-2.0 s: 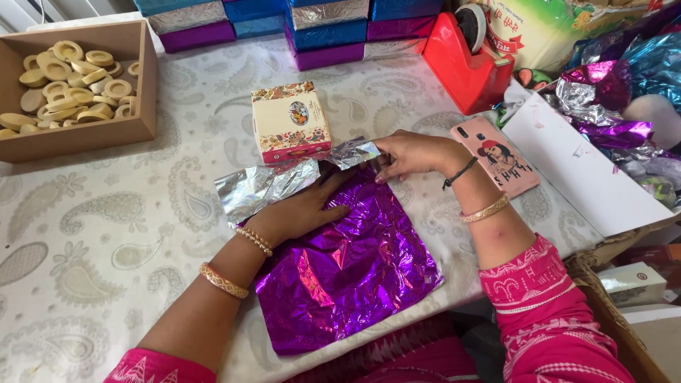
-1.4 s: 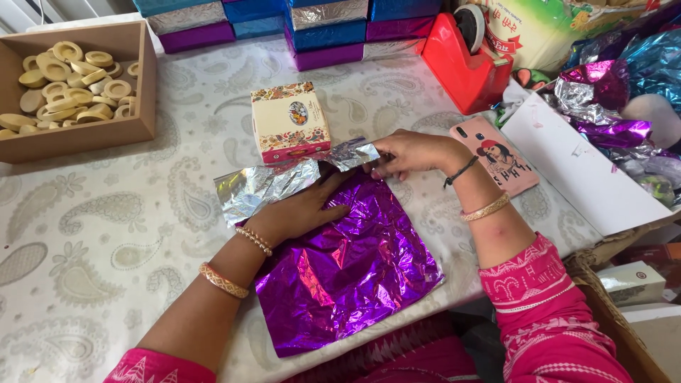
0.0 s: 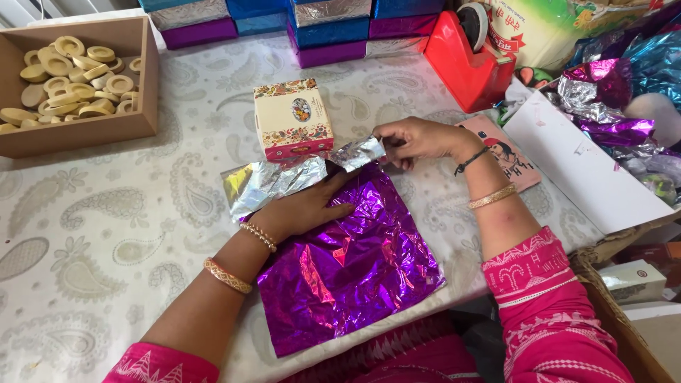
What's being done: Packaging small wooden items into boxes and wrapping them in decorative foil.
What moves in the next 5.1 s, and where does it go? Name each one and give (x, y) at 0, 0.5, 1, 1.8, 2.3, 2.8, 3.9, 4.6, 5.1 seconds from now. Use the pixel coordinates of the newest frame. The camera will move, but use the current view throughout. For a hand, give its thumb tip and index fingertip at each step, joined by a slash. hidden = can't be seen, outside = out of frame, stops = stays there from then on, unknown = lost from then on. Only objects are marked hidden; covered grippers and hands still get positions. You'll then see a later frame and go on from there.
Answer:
purple and silver foil sheet: (338, 246) (338, 244) (337, 242) (338, 243) (336, 241) (336, 241) (340, 239) (362, 224) (365, 221)
left hand: (351, 210)/(353, 170) (351, 209)/(344, 176) (350, 209)/(348, 174) (351, 211)/(352, 169) (353, 210)/(361, 166) (353, 211)/(360, 167) (351, 209)/(358, 169) (322, 167)/(327, 154) (334, 181)/(335, 160)
right hand: (382, 159)/(383, 160) (376, 173)/(377, 170) (377, 172)/(377, 171) (381, 174)/(376, 167) (386, 169)/(384, 170) (397, 152)/(391, 162) (352, 143)/(356, 132) (364, 112)/(368, 108) (371, 107)/(374, 93)

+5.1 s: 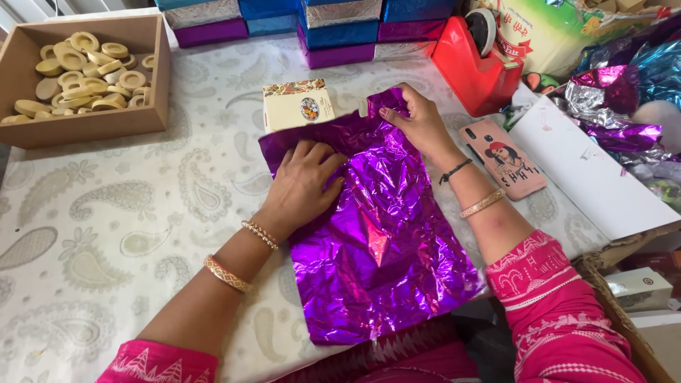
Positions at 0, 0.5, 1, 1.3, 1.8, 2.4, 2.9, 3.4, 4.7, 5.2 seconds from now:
purple and silver foil sheet: (370, 221) (357, 219) (351, 218) (346, 217) (350, 218) (349, 218) (348, 217) (346, 214) (336, 214) (335, 213)
small cream floral box: (298, 106) (298, 106) (298, 106) (298, 106) (298, 106) (298, 106) (298, 106) (273, 88) (408, 103) (412, 96)
left hand: (341, 181)/(343, 161) (334, 176)/(333, 137) (330, 168)/(319, 129) (328, 165)/(314, 126) (329, 164)/(314, 127) (327, 164)/(315, 126) (326, 163)/(311, 126) (326, 164)/(312, 124) (318, 167)/(312, 149) (323, 170)/(314, 148)
right hand: (380, 110)/(383, 97) (379, 109)/(382, 100) (400, 97)/(393, 94) (406, 88)/(380, 109) (376, 134)/(370, 121) (377, 122)/(369, 120) (372, 131)/(367, 129) (325, 110)/(329, 90) (410, 91)/(419, 70) (365, 121)/(387, 113)

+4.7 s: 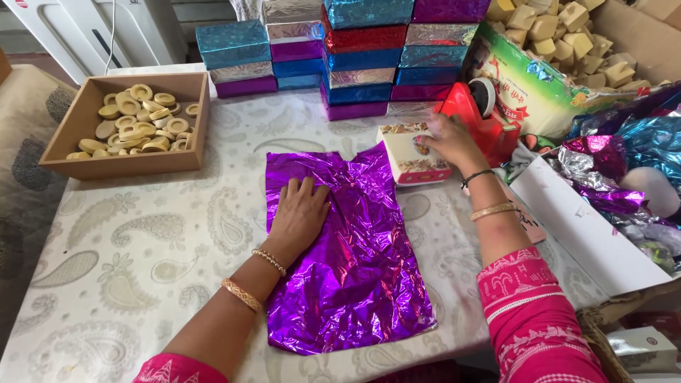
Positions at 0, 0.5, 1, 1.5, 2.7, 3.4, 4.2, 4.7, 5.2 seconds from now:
purple and silver foil sheet: (344, 249) (343, 248) (346, 250) (348, 251) (379, 216) (447, 247) (355, 252) (342, 238) (340, 243)
left hand: (329, 205)/(325, 188) (334, 208)/(326, 188) (334, 208)/(329, 188) (337, 209)/(329, 190) (338, 179)/(324, 130) (321, 176)/(330, 173) (315, 161)/(285, 129) (366, 239)/(358, 209) (360, 233)/(355, 208)
right hand: (416, 139)/(425, 122) (374, 165)/(394, 159) (378, 201)/(369, 167) (351, 213)/(361, 201) (344, 191)/(339, 164) (369, 184)/(368, 142) (358, 176)/(362, 138) (374, 149)/(380, 128) (424, 150)/(445, 134)

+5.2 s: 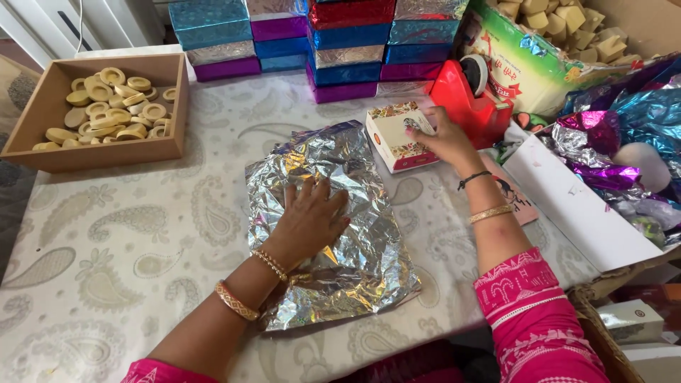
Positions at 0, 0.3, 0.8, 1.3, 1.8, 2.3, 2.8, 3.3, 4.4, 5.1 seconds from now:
purple and silver foil sheet: (328, 229) (324, 224) (325, 226) (322, 225) (323, 224) (323, 223) (323, 224) (321, 236) (322, 210) (321, 210)
small cream floral box: (403, 136) (391, 136) (316, 150) (302, 194) (319, 194) stops
left hand: (348, 218)/(342, 193) (343, 219)/(337, 191) (267, 157)/(283, 148) (253, 152)/(263, 142) (257, 152)/(228, 138) (262, 143)/(244, 121) (259, 161)/(226, 115) (232, 154)/(240, 126) (292, 201)/(311, 175) (292, 203)/(310, 183)
right hand: (412, 132)/(433, 115) (400, 135)/(417, 106) (339, 166)/(339, 133) (327, 223)/(299, 203) (348, 151)/(351, 131) (357, 157)/(364, 121) (352, 161)/(352, 120) (370, 184)/(359, 178) (349, 200)/(334, 164) (347, 197)/(358, 175)

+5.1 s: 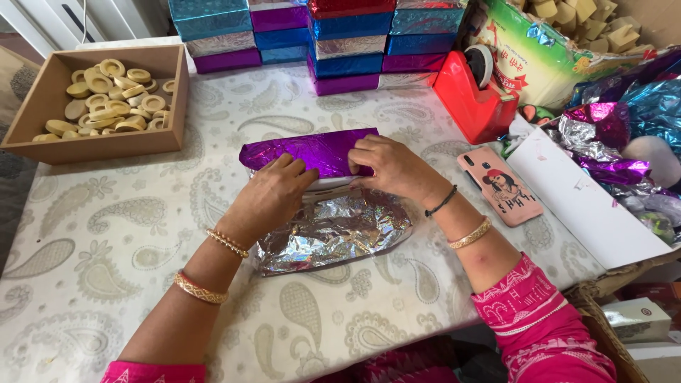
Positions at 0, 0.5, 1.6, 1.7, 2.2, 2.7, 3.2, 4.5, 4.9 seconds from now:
purple and silver foil sheet: (325, 204) (327, 201) (321, 204) (322, 204) (320, 205) (319, 203) (320, 202) (312, 198) (308, 197)
left hand: (295, 196)/(313, 177) (271, 169)/(285, 146) (247, 155)/(249, 145) (243, 159)/(245, 149) (245, 156)/(251, 144) (259, 166)/(253, 136) (245, 158)/(246, 150) (304, 196)/(312, 172) (304, 197)/(309, 177)
right hand: (351, 191)/(362, 169) (334, 197)/(315, 171) (333, 197)/(313, 172) (333, 198)/(313, 173) (334, 197)/(314, 172) (333, 196)/(316, 172) (333, 194)/(317, 171) (344, 263)/(332, 217) (361, 229)/(336, 213)

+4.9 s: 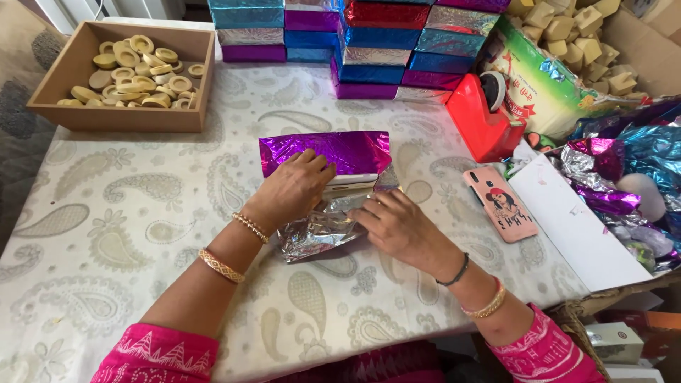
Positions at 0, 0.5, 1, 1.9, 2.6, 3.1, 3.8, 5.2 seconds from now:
purple and silver foil sheet: (327, 194) (328, 169) stops
left hand: (321, 194)/(328, 175) (326, 169)/(311, 181) (316, 193)/(315, 144) (255, 121)/(239, 112) (353, 191)/(347, 154) (354, 193)/(349, 155) stops
right hand: (374, 230)/(352, 212) (353, 145)/(350, 139) (342, 139)/(348, 137) (339, 141)/(350, 135) (343, 133)/(353, 124) (367, 147)/(366, 128) (375, 148)/(376, 136) (346, 137)/(352, 132)

